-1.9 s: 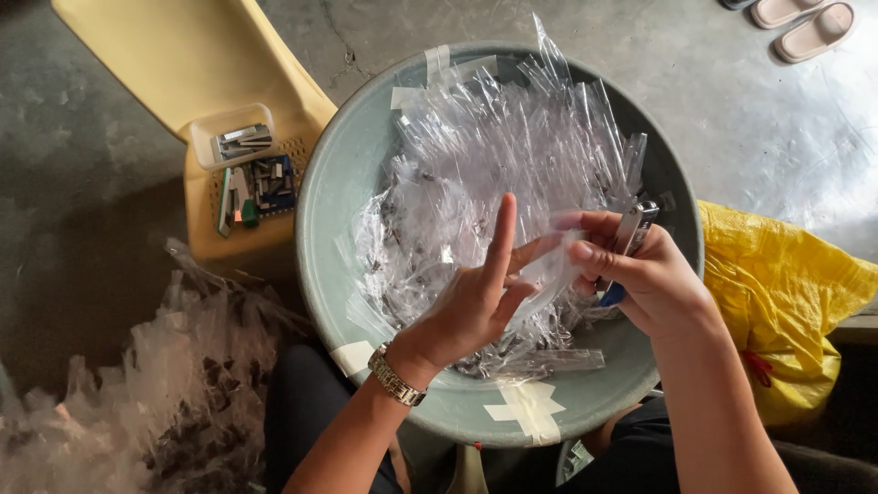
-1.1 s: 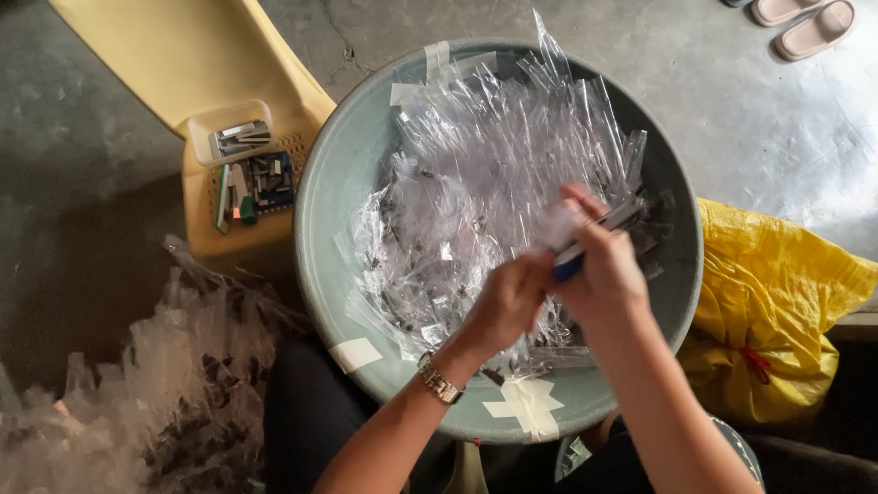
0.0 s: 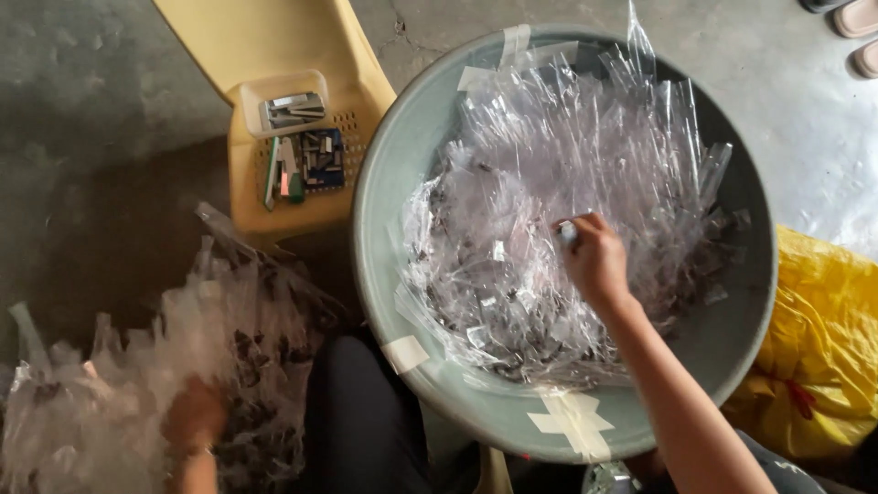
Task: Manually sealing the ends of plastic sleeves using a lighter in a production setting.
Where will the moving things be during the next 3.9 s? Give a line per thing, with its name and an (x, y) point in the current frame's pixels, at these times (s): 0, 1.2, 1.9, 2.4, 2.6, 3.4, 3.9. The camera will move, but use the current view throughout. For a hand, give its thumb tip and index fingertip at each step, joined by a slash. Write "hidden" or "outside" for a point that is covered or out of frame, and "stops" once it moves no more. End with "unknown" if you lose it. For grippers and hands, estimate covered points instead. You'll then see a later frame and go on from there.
metal stapler with blue tips: (569, 235) (803, 273) (712, 259) (713, 264) (701, 272) (847, 290) (767, 273)
bundle of clear plastic sleeves: hidden (704, 216) (634, 244) (625, 271) (623, 267) (705, 246) (655, 273)
left hand: (217, 381)/(200, 392) (491, 208)/(480, 184) (595, 210)/(593, 211) (606, 232)/(607, 262) (612, 246)/(615, 281) (495, 222)/(467, 200) (511, 210)/(495, 203)
right hand: (563, 234)/(555, 228) (726, 250)/(727, 235) (643, 248)/(650, 229) (652, 261)/(648, 237) (646, 271)/(632, 228) (741, 267)/(761, 268) (692, 262)/(701, 257)

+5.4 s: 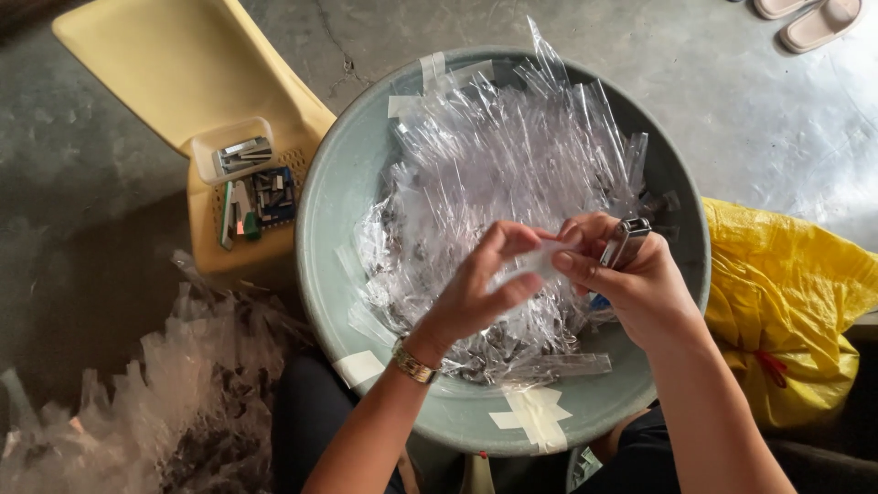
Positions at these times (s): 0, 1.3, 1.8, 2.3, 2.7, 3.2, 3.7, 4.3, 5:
metal stapler with blue tips: (621, 251) (595, 231) (494, 265) (613, 242) (589, 235) (582, 245) (661, 244) (601, 230) (640, 238)
bundle of clear plastic sleeves: (532, 268) (137, 302) hidden hidden hidden hidden hidden hidden hidden
bundle of clear plastic sleeves: hidden hidden hidden (459, 208) (459, 224) (517, 263) (566, 217) (539, 263) (573, 268)
left hand: (547, 290)/(545, 252) (176, 339)/(189, 345) (197, 357)/(164, 346) (471, 240)/(454, 241) (452, 194)/(457, 197) (508, 241)/(532, 262) (450, 224)/(430, 217) (516, 229)/(502, 217) (554, 313)/(563, 269)
right hand: (549, 264)/(559, 255) (561, 227)/(562, 233) (478, 272)/(486, 262) (564, 235)/(564, 234) (544, 230)/(545, 228) (533, 251)/(534, 231) (596, 249)/(596, 245) (549, 241)/(553, 220) (582, 242)/(587, 230)

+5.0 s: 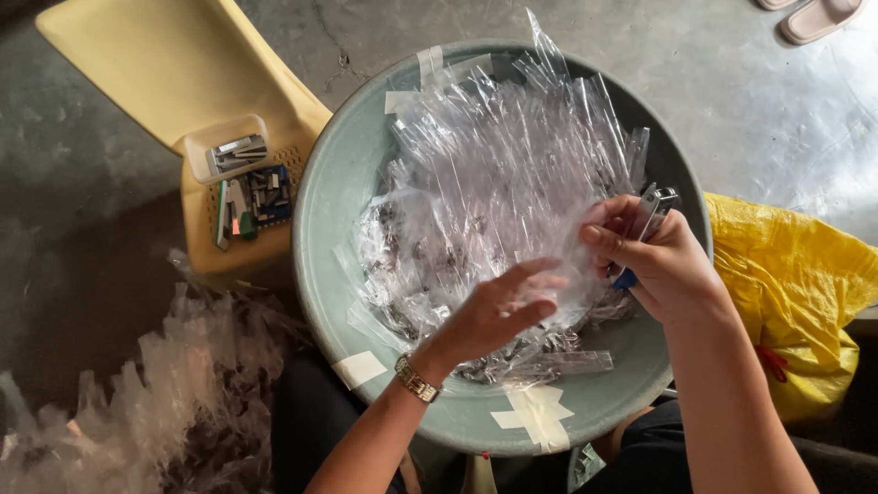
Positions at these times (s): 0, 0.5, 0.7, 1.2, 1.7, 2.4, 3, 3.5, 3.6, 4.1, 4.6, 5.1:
metal stapler with blue tips: (642, 231) (731, 219) (753, 210) (653, 224) (642, 235) (596, 230) (616, 215) (590, 243) (572, 222) (429, 252) (222, 340) (179, 353)
bundle of clear plastic sleeves: (573, 261) (609, 215) (621, 208) (576, 247) (562, 271) (526, 282) (505, 297) (470, 314) (332, 363) (172, 441) hidden hidden
left hand: (554, 307)/(564, 262) (419, 181)/(407, 208) (424, 188)/(421, 196) (522, 223)/(531, 192) (562, 296)/(561, 238) (540, 270)/(541, 298) (511, 278)/(525, 314) (457, 369)/(444, 381) (334, 369)/(331, 390) (217, 446)/(179, 447) (190, 375)/(216, 357) (170, 343)/(193, 328)
right hand: (583, 235)/(589, 222) (661, 229)/(666, 222) (681, 205)/(691, 203) (601, 239)/(589, 195) (574, 245)/(584, 229) (587, 179)/(554, 216) (628, 167)/(591, 205) (542, 227)/(558, 237) (519, 217)/(528, 220) (408, 234)/(413, 256) (231, 351)/(232, 306) (282, 215)/(274, 223)

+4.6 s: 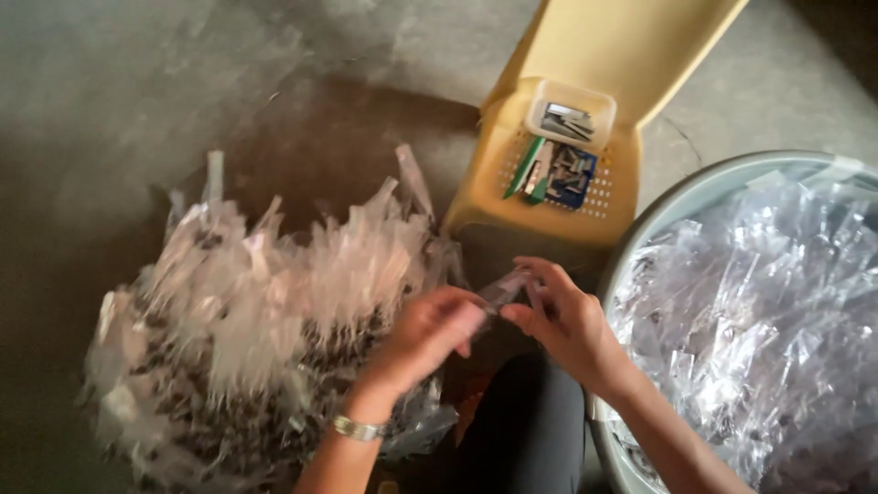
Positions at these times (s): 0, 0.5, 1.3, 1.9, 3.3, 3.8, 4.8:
metal stapler with blue tips: (508, 292) (435, 265) (455, 245) (496, 227) (748, 463) (745, 468) outside
strip of staples: hidden hidden (571, 170) (585, 191) (816, 437) (805, 452) hidden
left hand: (479, 308)/(487, 301) (439, 254)/(451, 250) (468, 239)/(479, 238) (499, 214)/(488, 283) (812, 455)/(779, 457) (788, 449)/(773, 454) outside
right hand: (509, 307)/(523, 264) (561, 197)/(547, 199) (576, 171)/(575, 169) (585, 197)/(592, 184) (833, 447)/(827, 429) (820, 461)/(816, 444) outside

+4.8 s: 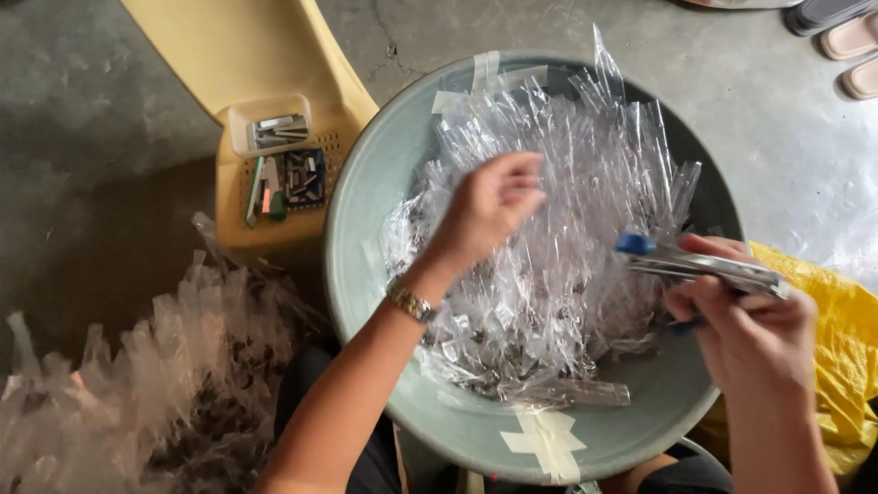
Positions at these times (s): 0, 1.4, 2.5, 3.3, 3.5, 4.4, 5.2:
metal stapler with blue tips: (707, 270) (650, 266) (684, 286) (679, 281) (671, 288) (722, 278) (716, 271)
bundle of clear plastic sleeves: hidden (569, 280) (585, 331) (591, 322) (589, 313) (623, 290) (592, 310)
left hand: (540, 197)/(542, 161) (571, 270)/(565, 245) (576, 288)/(545, 202) (617, 315)/(623, 335) (603, 311)/(617, 337) (550, 207)/(558, 188) (598, 306)/(604, 340)
right hand: (696, 282)/(689, 253) (605, 243)/(604, 238) (613, 301)/(619, 251) (607, 282)/(622, 279) (604, 290)/(617, 288) (654, 276)/(656, 278) (674, 238)/(680, 219)

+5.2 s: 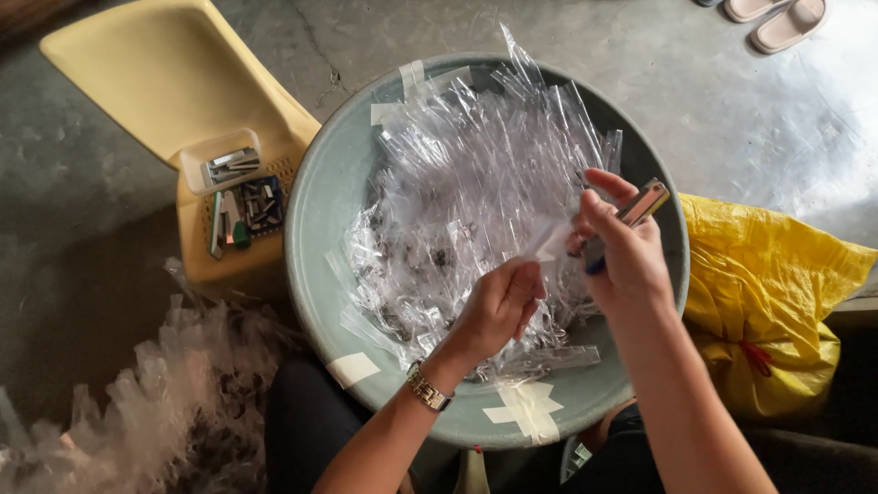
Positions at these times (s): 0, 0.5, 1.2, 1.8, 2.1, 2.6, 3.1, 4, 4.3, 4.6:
metal stapler with blue tips: (627, 220) (563, 235) (441, 414) (430, 444) (436, 443) (505, 226) (569, 231) (577, 219) (692, 220) (686, 228)
large gray-green basin of plastic sleeves: (487, 251) (487, 251) (492, 249) (488, 271) (489, 262) (488, 255) stops
bundle of clear plastic sleeves: (528, 274) (500, 301) (164, 411) hidden hidden hidden hidden hidden hidden hidden
bundle of clear plastic sleeves: hidden hidden hidden hidden hidden (467, 227) (497, 210) (514, 237) (590, 236) (586, 212)
left hand: (529, 268)/(543, 300) (533, 279)/(531, 303) (189, 433)/(160, 453) (213, 315)/(174, 298) (352, 251)/(344, 223) (458, 212)/(447, 194) (472, 183)/(468, 182) (503, 245)/(518, 230) (502, 274)/(499, 274) (481, 192)/(456, 190)
right hand: (584, 196)/(591, 180) (564, 182)/(543, 234) (434, 437)/(449, 403) (431, 458)/(438, 424) (434, 461)/(443, 426) (488, 231)/(495, 233) (535, 223)/(538, 223) (526, 227)/(529, 214) (635, 231)/(636, 217) (626, 229)/(628, 230)

